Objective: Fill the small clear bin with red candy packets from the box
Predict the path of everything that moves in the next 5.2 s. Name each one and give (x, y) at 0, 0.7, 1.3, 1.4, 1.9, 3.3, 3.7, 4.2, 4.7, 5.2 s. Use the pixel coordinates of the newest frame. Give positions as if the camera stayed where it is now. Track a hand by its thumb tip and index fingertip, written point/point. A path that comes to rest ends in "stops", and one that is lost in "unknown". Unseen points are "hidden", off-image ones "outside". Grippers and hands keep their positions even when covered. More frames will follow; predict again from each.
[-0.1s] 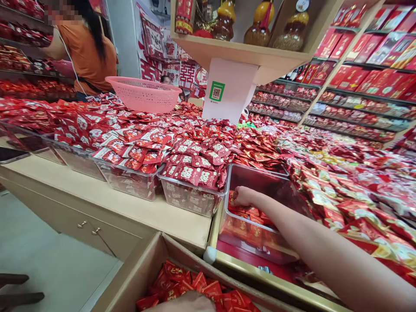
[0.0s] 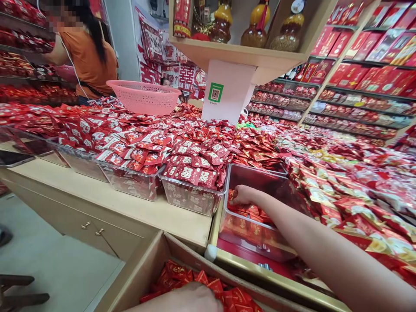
red candy packet with gold lettering: hidden hidden outside outside outside outside (253, 193) (242, 202) (239, 201) hidden
left hand: outside outside outside outside (256, 311)/(245, 307) (238, 279)/(258, 285) (252, 305)/outside unknown
right hand: (231, 205)/(234, 203) outside outside outside outside outside (260, 194)/(266, 192) (242, 205)/(244, 209) (241, 209)/(242, 200) outside

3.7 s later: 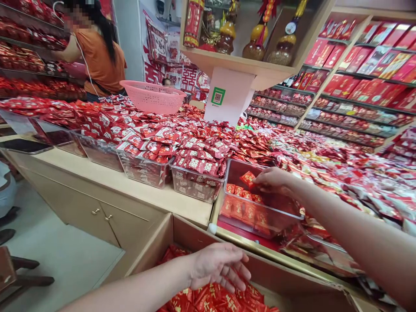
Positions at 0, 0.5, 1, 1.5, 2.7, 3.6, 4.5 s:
red candy packet with gold lettering: (248, 180) (238, 192) (236, 191) hidden hidden hidden hidden
red candy packet with gold lettering: hidden hidden hidden hidden hidden (238, 268) (256, 184)
right hand: (254, 181)/(259, 179) (239, 194)/(240, 198) (237, 197)/(238, 190) (246, 272)/(240, 277) (247, 296)/(246, 294) (242, 280)/(241, 276) (258, 187)/(255, 180)

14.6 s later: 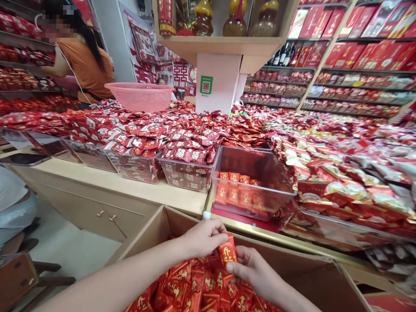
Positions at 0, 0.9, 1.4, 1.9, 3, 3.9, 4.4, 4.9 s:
red candy packet with gold lettering: (228, 251) (242, 162) (254, 180) stops
left hand: (226, 242)/(226, 242) (215, 235)/(212, 236) (214, 236)/(212, 237) (216, 233)/(212, 236) (221, 285)/(223, 263) (204, 291)/(200, 279) (228, 244)/(223, 246) (234, 234)/(232, 247)
right hand: (224, 272)/(222, 269) (238, 163)/(246, 166) (245, 169)/(247, 168) (239, 167)/(242, 167) (235, 295)/(232, 272) (243, 280)/(243, 280) (229, 264)/(226, 262) (236, 258)/(229, 244)

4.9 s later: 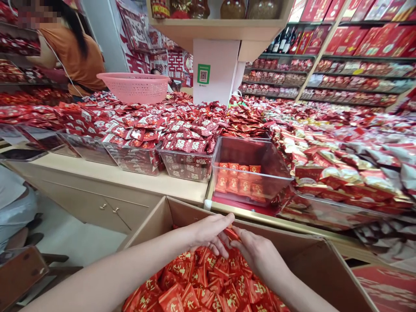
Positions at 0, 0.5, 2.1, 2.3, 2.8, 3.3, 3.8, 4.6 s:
red candy packet with gold lettering: (231, 233) (229, 225) (228, 169) hidden hidden hidden hidden hidden
left hand: (234, 219)/(232, 231) (226, 226)/(228, 210) (215, 203)/(213, 206) (214, 203)/(214, 206) (203, 254)/(206, 248) (224, 243)/(226, 234) (240, 236)/(233, 235) (240, 243)/(233, 213)
right hand: (237, 241)/(229, 229) (238, 235)/(235, 233) (222, 162)/(225, 165) (226, 155)/(229, 156) (238, 277)/(242, 289) (239, 260)/(234, 248) (242, 250)/(238, 255) (246, 242)/(246, 237)

